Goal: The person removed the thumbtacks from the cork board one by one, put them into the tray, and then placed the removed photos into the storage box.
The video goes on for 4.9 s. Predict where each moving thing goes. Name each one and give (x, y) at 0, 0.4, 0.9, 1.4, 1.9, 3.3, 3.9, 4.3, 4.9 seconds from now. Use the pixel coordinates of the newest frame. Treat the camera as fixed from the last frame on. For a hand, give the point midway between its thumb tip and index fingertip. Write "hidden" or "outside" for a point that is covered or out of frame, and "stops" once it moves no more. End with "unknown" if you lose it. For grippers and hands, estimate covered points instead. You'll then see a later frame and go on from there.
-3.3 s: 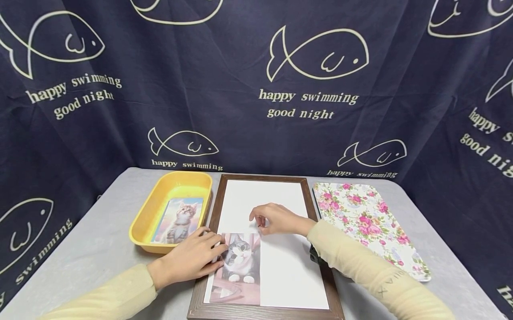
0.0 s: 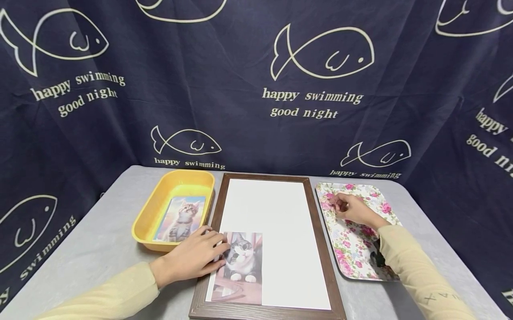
right hand: (341, 211) (341, 209) (335, 206) (319, 205) (304, 211) (267, 230) (258, 235) (256, 237) (256, 238)

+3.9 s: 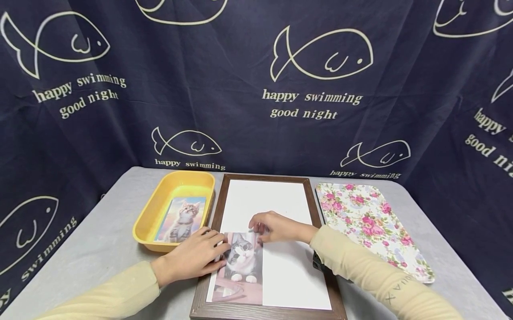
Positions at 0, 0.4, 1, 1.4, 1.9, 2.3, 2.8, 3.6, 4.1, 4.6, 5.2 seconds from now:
pink photo of a gray-and-white cat: (238, 267) (238, 267) (239, 267) (239, 266) (239, 266) (239, 266) (240, 265) (242, 261) (244, 256) (245, 253) (246, 243)
left hand: (233, 255) (233, 255) (230, 248) (225, 231) (208, 212) (196, 204) (181, 197) (161, 189) (156, 192) (154, 197) (155, 199)
right hand: (259, 235) (256, 237) (256, 239) (257, 239) (257, 239) (256, 238) (256, 237) (258, 230) (260, 226) (261, 223) (264, 215)

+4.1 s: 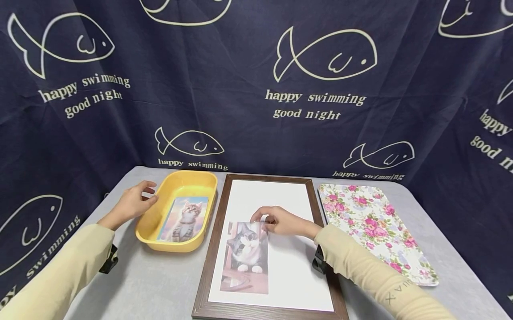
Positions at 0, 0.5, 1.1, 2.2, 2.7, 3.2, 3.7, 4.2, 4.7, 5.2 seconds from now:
pink photo of a gray-and-white cat: (246, 256) (248, 253) (248, 243) (243, 218) (235, 212) (223, 208) (212, 207) (198, 205) (188, 207) (184, 211)
right hand: (262, 226) (264, 223) (266, 215) (263, 194) (255, 188) (246, 186) (235, 185) (223, 184) (212, 185) (207, 187)

